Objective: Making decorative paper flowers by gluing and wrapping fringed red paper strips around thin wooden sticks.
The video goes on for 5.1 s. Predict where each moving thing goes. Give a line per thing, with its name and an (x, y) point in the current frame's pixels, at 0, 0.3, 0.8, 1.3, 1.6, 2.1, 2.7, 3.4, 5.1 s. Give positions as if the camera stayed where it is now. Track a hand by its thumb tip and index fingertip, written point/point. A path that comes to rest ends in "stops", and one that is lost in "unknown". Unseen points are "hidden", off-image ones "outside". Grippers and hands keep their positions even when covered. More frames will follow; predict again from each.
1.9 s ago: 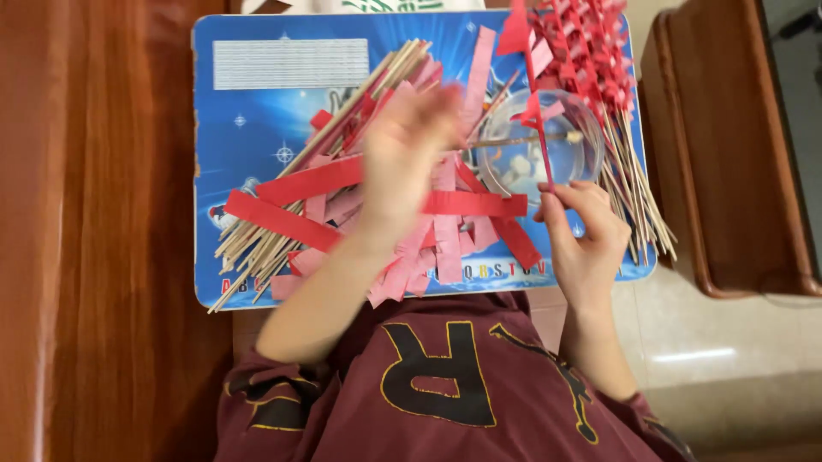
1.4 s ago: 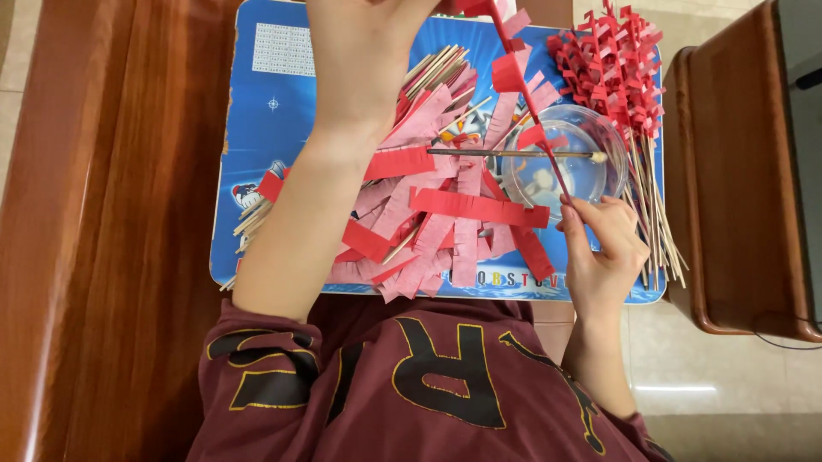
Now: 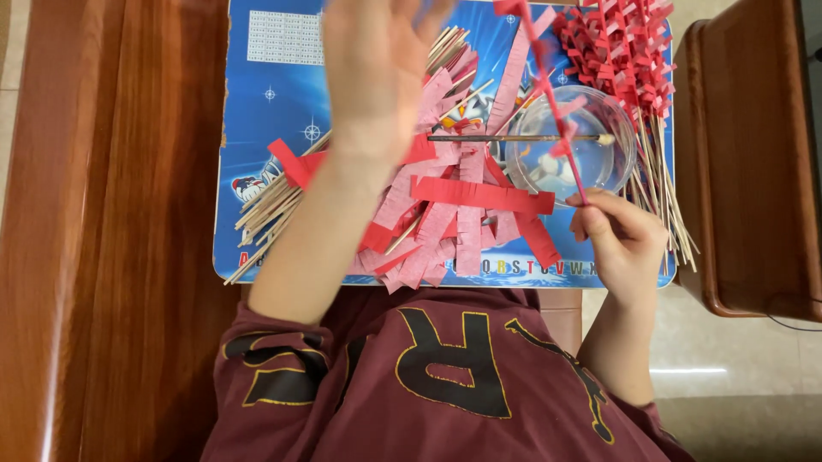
red paper flower stick: (550, 92) (547, 92) (695, 83) (648, 96) (643, 100) hidden hidden hidden hidden
fringed red paper strip: hidden hidden hidden hidden hidden hidden hidden (353, 131) (344, 100)
right hand: (587, 210)/(574, 205) (583, 203)/(574, 196) (691, 166)/(692, 162) (658, 157)/(662, 154) (665, 163)/(669, 154) (621, 162)/(623, 145) (522, 111)/(519, 99) (488, 105)/(478, 93) unknown

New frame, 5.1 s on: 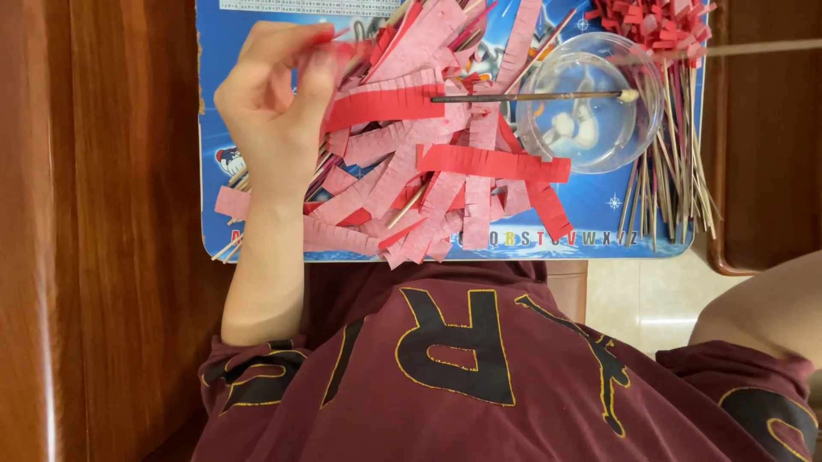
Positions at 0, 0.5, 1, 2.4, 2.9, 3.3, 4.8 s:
thin wooden stick: hidden hidden (736, 79) (652, 108) (598, 104) (567, 113) (563, 117)
fringed red paper strip: (337, 58) (331, 80) (382, 52) (519, 69) (528, 55) (537, 23) (608, 8)
left hand: (331, 56)/(324, 34) (336, 77)/(318, 39) outside outside outside outside outside

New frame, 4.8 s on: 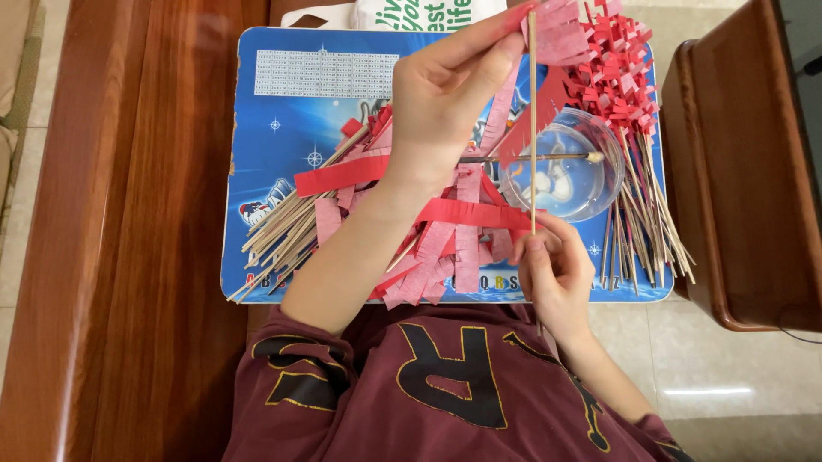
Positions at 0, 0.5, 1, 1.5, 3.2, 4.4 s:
thin wooden stick: (533, 167) (530, 173) (532, 175) (537, 182) (519, 159) (517, 149)
fringed red paper strip: (552, 87) (545, 109) (530, 118) (556, 119) (494, 84) (510, 98)
left hand: (512, 51)/(519, 22) (508, 57)/(517, 31) (510, 59)/(518, 33) (530, 77)/(551, 54) (447, 16)/(462, 33) (453, 16)/(478, 23)
right hand: (533, 242)/(533, 213) (536, 247)/(536, 218) (537, 242)/(537, 217) (563, 167)/(564, 112) (550, 236)/(547, 226) (545, 231)/(541, 225)

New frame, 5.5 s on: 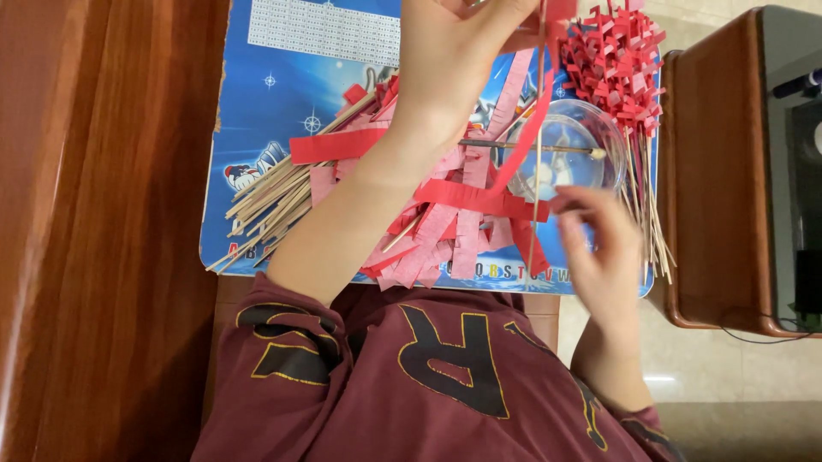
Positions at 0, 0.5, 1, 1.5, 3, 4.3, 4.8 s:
thin wooden stick: (539, 128) (551, 128) (549, 126) (540, 128) (548, 140) (555, 147) (556, 141)
fringed red paper strip: (539, 109) (534, 102) (511, 88) (515, 100) (577, 96) (579, 97) (577, 104)
left hand: outside/(535, 1) outside outside outside (560, 16)/(581, 14) (572, 48)/(601, 53) (565, 40)/(592, 37)
right hand: (567, 210)/(563, 194) (554, 218)/(555, 203) (559, 219)/(559, 201) (546, 225)/(535, 209) (526, 233)/(516, 225) (539, 238)/(510, 240) (533, 234)/(517, 229)

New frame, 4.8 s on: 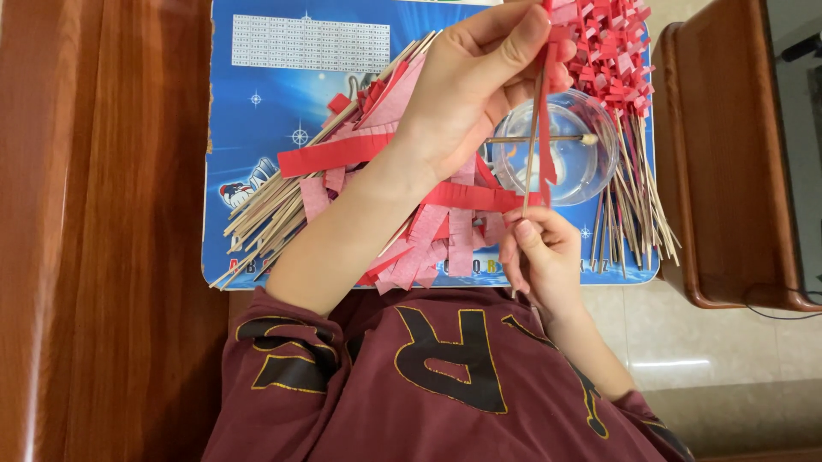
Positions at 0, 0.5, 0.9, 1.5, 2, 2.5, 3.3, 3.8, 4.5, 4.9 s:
thin wooden stick: (534, 128) (542, 130) (541, 130) (545, 133) (537, 132) (553, 133) (554, 139) (565, 138) (570, 130) (541, 113)
fringed red paper strip: (546, 90) (573, 98) (563, 92) (565, 105) (560, 100) (582, 98) (586, 102) (595, 98) (600, 94) (563, 66)
left hand: (525, 27)/(554, 19) (553, 48)/(563, 17) (546, 37)/(571, 21) (554, 52)/(582, 58) (549, 43)/(569, 26) (562, 62)/(591, 43) (563, 73)/(582, 56) (574, 87)/(596, 72) (575, 91)/(591, 78) (545, 62)/(552, 55)
right hand: (525, 223)/(509, 220) (530, 217)/(511, 216) (532, 219)/(510, 216) (531, 229)/(502, 236) (523, 225)/(509, 214) (534, 215)/(517, 213) (543, 219)/(520, 220) (556, 209)/(529, 204) (558, 205)/(538, 190) (565, 168)/(560, 154)

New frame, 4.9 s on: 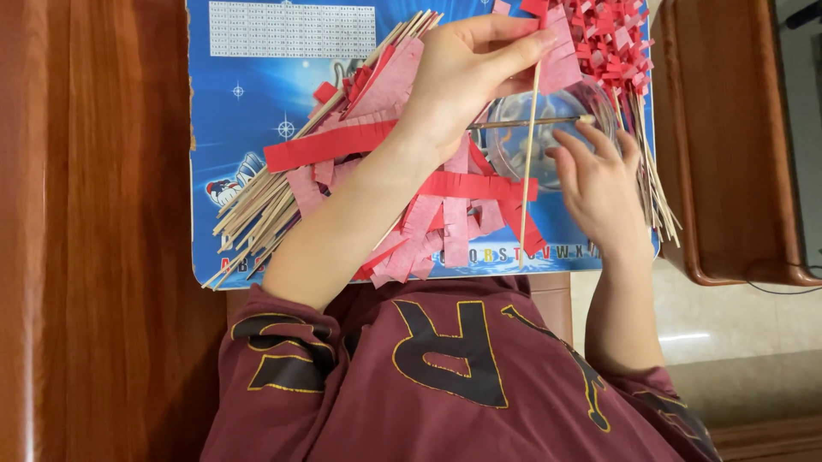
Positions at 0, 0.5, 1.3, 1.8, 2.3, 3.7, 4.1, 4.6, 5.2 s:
thin wooden stick: (534, 96) (534, 97) (544, 95) (565, 97) (589, 107) stops
fringed red paper strip: (556, 45) (553, 59) (560, 52) (580, 50) (604, 59) (615, 55) (612, 66) (607, 56) (615, 60)
left hand: (537, 41)/(544, 34) (541, 54)/(542, 50) (545, 49)/(549, 45) (557, 54)/(572, 45) (579, 85)/(605, 68) (583, 101)/(606, 94) (582, 103)/(604, 94) (587, 93)/(604, 78) (589, 97)/(595, 84)
right hand: (561, 153)/(555, 138) (658, 143)/(600, 124) (564, 161)/(564, 136) (564, 160)/(564, 143) (589, 169)/(583, 148) (563, 183)/(550, 175) (565, 190)/(546, 185) (573, 183)/(545, 180) (567, 186)/(537, 186)

